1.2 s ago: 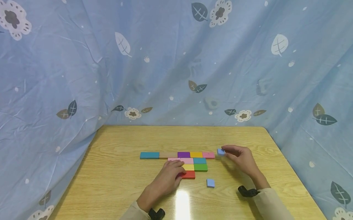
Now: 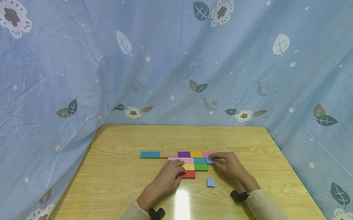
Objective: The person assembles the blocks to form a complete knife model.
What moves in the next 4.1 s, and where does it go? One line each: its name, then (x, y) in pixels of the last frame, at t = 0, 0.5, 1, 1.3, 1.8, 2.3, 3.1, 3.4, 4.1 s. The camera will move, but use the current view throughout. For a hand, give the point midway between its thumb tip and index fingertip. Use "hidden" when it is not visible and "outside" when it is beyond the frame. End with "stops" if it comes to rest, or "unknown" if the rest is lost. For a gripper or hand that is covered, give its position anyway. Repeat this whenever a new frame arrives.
small light blue square block: (211, 183) (211, 183) (211, 183) (211, 183) (211, 183) (211, 183) (211, 181) (207, 174) (200, 174)
right hand: (212, 161) (212, 161) (212, 161) (219, 158) (233, 168) (222, 177) (213, 181) (209, 175) (201, 174)

